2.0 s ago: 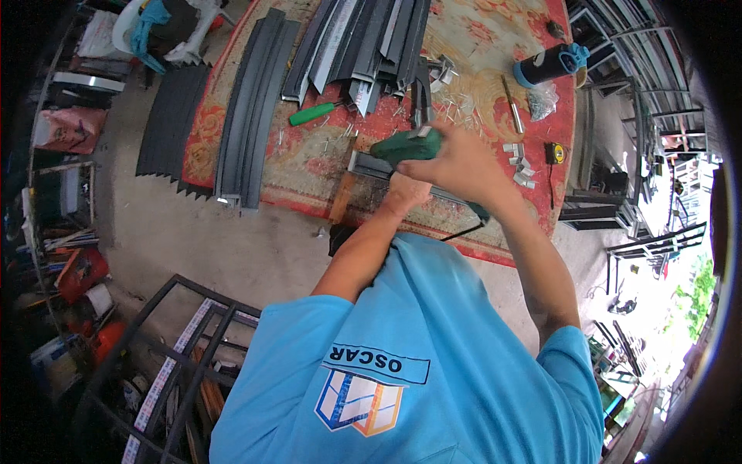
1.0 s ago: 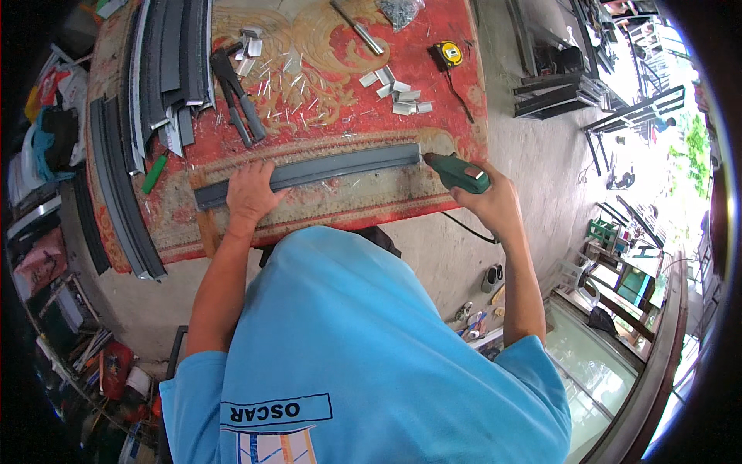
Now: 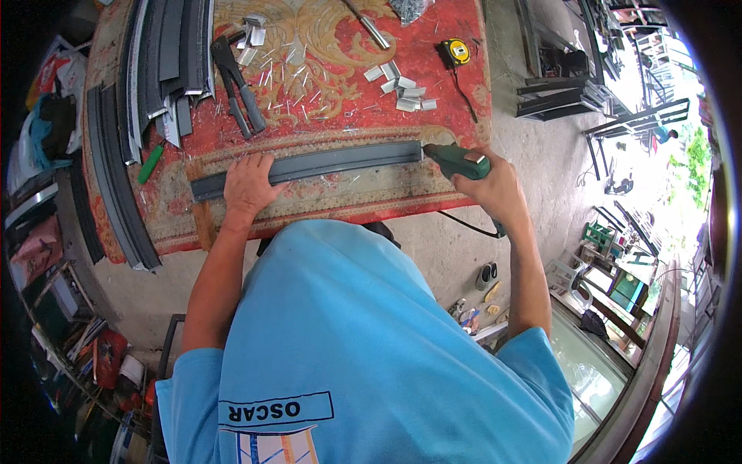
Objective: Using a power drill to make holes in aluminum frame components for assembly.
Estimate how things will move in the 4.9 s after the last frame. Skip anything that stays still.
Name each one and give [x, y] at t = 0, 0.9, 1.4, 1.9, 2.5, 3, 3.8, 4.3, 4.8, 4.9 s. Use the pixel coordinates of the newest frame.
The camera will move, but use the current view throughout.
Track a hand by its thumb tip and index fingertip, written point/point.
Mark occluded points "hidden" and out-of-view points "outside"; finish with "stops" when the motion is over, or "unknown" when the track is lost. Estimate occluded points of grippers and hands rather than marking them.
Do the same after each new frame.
green corded power drill: [459, 161] [452, 149] [460, 160] [465, 176] [459, 174] [455, 178] [433, 165] [445, 155] [453, 261] [440, 265]
dark gray aluminum profile: [306, 165] [304, 167] [301, 167] [304, 167] [307, 165] [306, 165] [322, 159] [329, 156] [306, 176] [302, 171]
left hand: [286, 186]/[268, 157] [286, 188]/[272, 160] [289, 182]/[274, 152] [287, 183]/[271, 153] [284, 182]/[269, 154] [284, 182]/[268, 155] [271, 175]/[253, 148] [272, 170]/[254, 144] [296, 188]/[276, 161] [291, 190]/[267, 157]
right hand: [458, 178]/[470, 157] [459, 168]/[464, 141] [456, 164]/[464, 157] [465, 192]/[478, 173] [459, 193]/[471, 170] [455, 195]/[467, 172] [423, 186]/[440, 165] [436, 176]/[451, 166] [448, 266]/[461, 258] [435, 270]/[448, 260]

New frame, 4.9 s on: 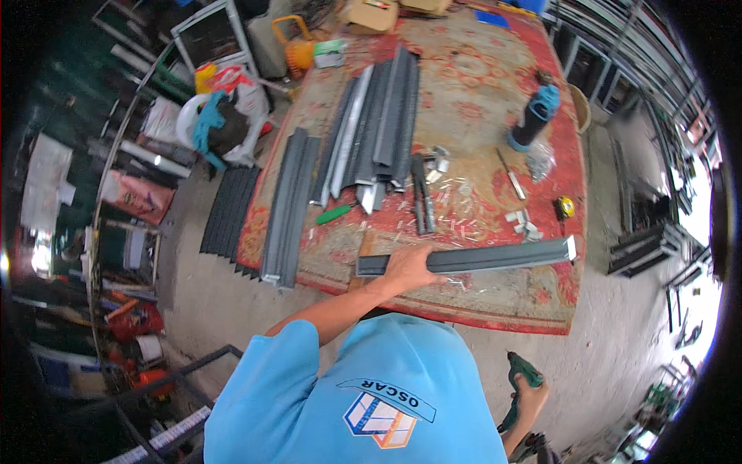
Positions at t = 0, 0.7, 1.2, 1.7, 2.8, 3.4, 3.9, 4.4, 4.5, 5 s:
green corded power drill: [524, 372] [503, 334] [494, 320] [475, 300] [468, 284] [468, 284] [465, 285] [464, 287] [461, 287] [477, 299]
dark gray aluminum profile: [466, 260] [290, 175] [288, 200] stops
dark gray aluminum profile: [332, 139] [332, 139] [332, 139] [333, 130] [247, 148] [255, 170] [246, 178] [254, 186] [253, 185] [418, 208]
left hand: [442, 278]/[432, 251] [296, 218]/[277, 215] [332, 189]/[323, 175] [318, 164]/[313, 164] [274, 154]/[263, 147] [289, 202]/[274, 188] [294, 215]/[273, 197] [300, 223]/[285, 207] [296, 223]/[283, 207] [358, 260]/[350, 223]
right hand: [520, 374]/[531, 371] [496, 343]/[514, 336] [479, 326]/[503, 319] [463, 308]/[481, 307] [458, 294]/[473, 291] [459, 295]/[474, 291] [455, 294]/[473, 291] [453, 295]/[475, 293] [450, 296]/[473, 293] [464, 312]/[485, 301]

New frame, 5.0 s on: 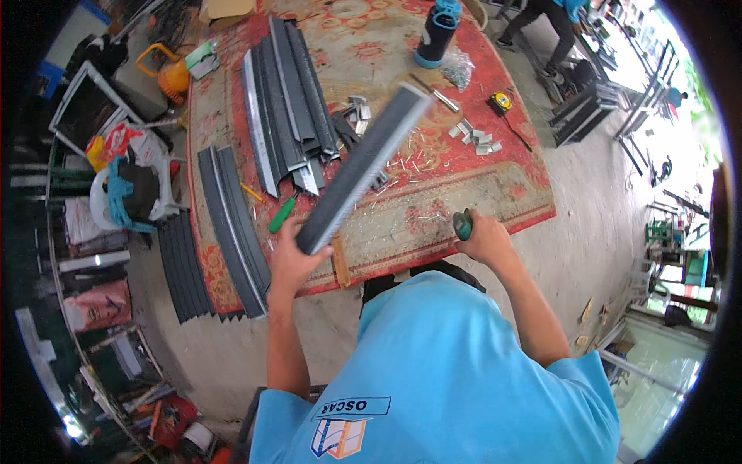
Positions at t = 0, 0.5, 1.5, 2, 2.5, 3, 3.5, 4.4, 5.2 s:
green corded power drill: [463, 225] [499, 239] [508, 228] [377, 231] [368, 236] [367, 238] [352, 239] [348, 229] [350, 225]
dark gray aluminum profile: [366, 166] [422, 202] [416, 208] [419, 207] [430, 207] [432, 207] [432, 206] [382, 216] [365, 222]
left hand: [330, 249]/[302, 216] [411, 219]/[409, 192] [405, 227]/[400, 202] [411, 213]/[406, 205] [417, 209]/[415, 206] [418, 210]/[416, 206] [419, 211]/[416, 206] [420, 204]/[416, 201] [406, 201]/[417, 195]
right hand: [457, 243]/[471, 222] [497, 256]/[506, 227] [510, 249]/[516, 217] [388, 249]/[386, 210] [377, 255]/[375, 218] [376, 258]/[374, 220] [363, 258]/[359, 219] [355, 248]/[349, 214] [364, 242]/[352, 206]

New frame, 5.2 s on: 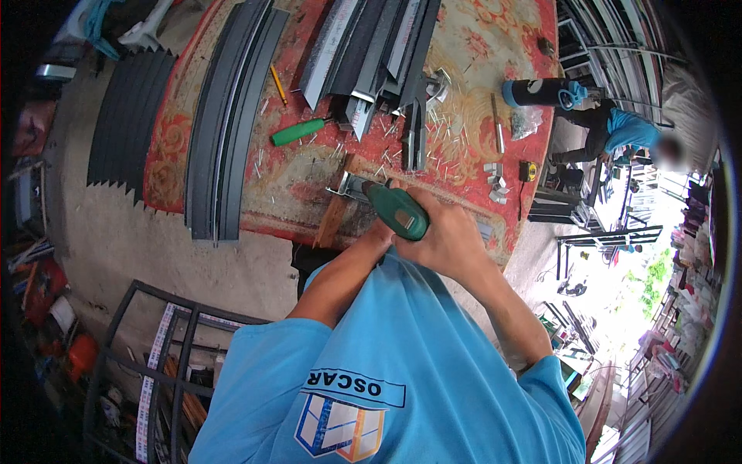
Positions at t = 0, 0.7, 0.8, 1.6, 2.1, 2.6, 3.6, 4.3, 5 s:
green corded power drill: [395, 210] [392, 208] [392, 208] [391, 196] [374, 208] [391, 188] [514, 260] [513, 255] [517, 246]
dark gray aluminum profile: [358, 186] [354, 186] [355, 186] [354, 188] [350, 186] [349, 184] [411, 205] stops
left hand: [416, 196]/[422, 194] [420, 199]/[423, 193] [420, 198]/[424, 193] [414, 197]/[423, 191] [424, 206]/[423, 186] [426, 203]/[428, 178] [422, 223]/[424, 199] stops
right hand: [404, 237]/[408, 192] [396, 234]/[407, 191] [397, 234]/[407, 191] [398, 224]/[405, 185] [379, 232]/[386, 189] [402, 220]/[413, 178] [512, 272]/[521, 257] [512, 267]/[519, 252] [517, 258]/[521, 246]

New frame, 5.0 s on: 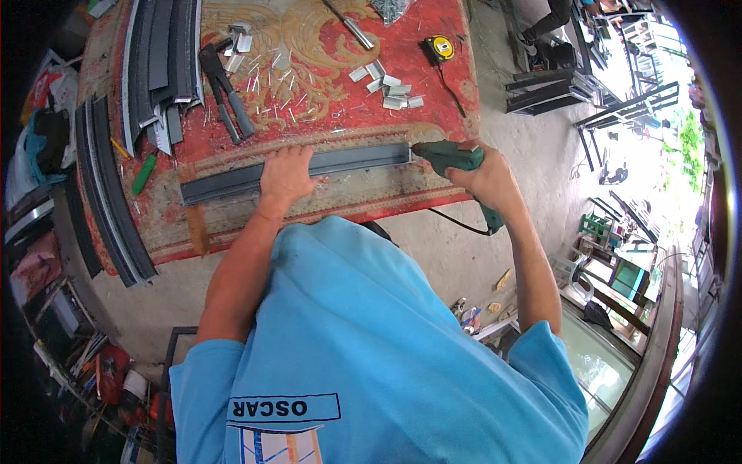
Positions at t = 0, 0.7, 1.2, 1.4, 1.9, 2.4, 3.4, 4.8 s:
green corded power drill: [449, 157] [447, 140] [422, 150] [429, 139] [462, 183] [468, 212] [480, 191] [468, 171]
right hand: [451, 174]/[461, 153] [448, 153]/[459, 143] [423, 169]/[433, 150] [425, 163]/[436, 141] [465, 201]/[469, 183] [502, 220]/[468, 201] [479, 204]/[480, 190] [466, 191]/[475, 165]

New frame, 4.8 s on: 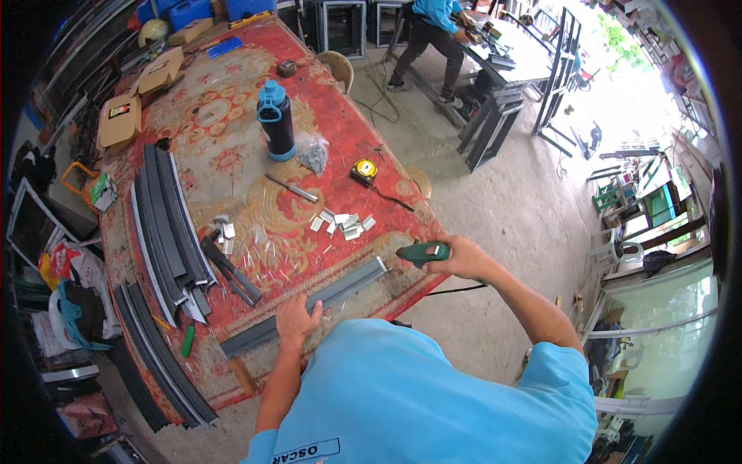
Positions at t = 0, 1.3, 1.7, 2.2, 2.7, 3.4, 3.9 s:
green corded power drill: [423, 253] [420, 263] [414, 264] [411, 264] [412, 260] [414, 254] [409, 261]
left hand: [319, 305]/[305, 300] [332, 313]/[308, 298] stops

